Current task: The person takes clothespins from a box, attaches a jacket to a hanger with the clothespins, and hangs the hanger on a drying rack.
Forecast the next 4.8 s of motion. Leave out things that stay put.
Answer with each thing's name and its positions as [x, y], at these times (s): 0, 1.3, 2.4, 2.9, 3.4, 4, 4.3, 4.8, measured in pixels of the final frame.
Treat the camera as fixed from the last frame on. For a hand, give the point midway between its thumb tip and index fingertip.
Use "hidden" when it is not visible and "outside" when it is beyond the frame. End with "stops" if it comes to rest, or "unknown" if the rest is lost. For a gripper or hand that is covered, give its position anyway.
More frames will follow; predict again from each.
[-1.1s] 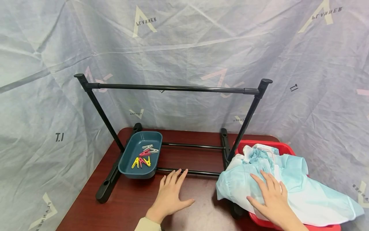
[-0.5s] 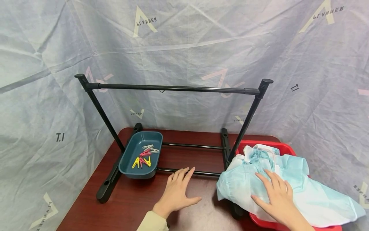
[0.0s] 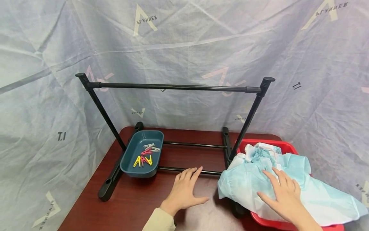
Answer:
left hand: [206, 183] [223, 184] [232, 187] [235, 186] [237, 186] [240, 187] [242, 188] [243, 189]
right hand: [261, 184] [272, 181] [283, 182] [290, 183] [296, 184] [303, 187] [307, 188] [312, 190]

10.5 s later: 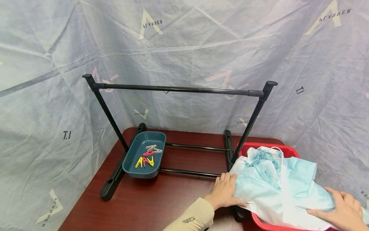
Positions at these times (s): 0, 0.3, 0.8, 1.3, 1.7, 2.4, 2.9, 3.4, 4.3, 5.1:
right hand: [320, 198] [321, 199] [322, 199] [322, 200] [322, 200] [320, 200] [321, 201] [321, 200] [329, 193] [331, 196]

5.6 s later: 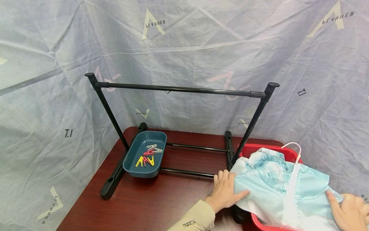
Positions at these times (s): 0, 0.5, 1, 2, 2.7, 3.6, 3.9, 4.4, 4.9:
light blue and white jacket on a pink hanger: [289, 190] [287, 188] [286, 188] [283, 188] [280, 188] [279, 187] stops
left hand: [243, 186] [239, 181] [238, 179] [234, 176] [230, 173] [229, 172] stops
right hand: [334, 200] [333, 198] [334, 196] [337, 191] stops

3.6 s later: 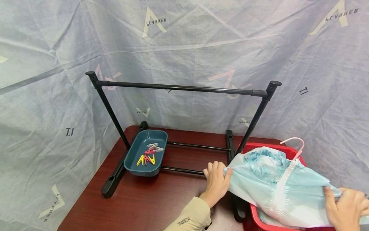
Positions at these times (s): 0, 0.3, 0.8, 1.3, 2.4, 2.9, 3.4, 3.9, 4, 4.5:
light blue and white jacket on a pink hanger: [280, 186] [279, 186] [279, 186] [277, 186] [274, 185] [272, 184] [271, 183] stops
left hand: [230, 171] [230, 171] [229, 171] [228, 170] [223, 168] [222, 167] stops
right hand: [338, 189] [338, 188] [337, 188] [339, 189] [336, 195] [324, 195] [327, 196] [323, 197] [323, 196] [327, 196]

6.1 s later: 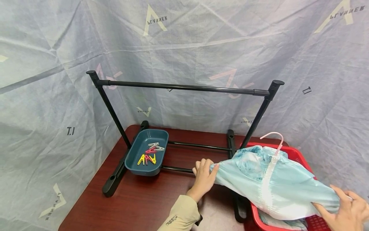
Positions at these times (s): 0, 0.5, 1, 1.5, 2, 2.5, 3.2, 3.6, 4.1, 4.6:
left hand: [217, 167] [215, 165] [208, 164] [199, 162] [189, 159] [181, 155] [168, 152] [163, 152] [157, 153] [149, 153]

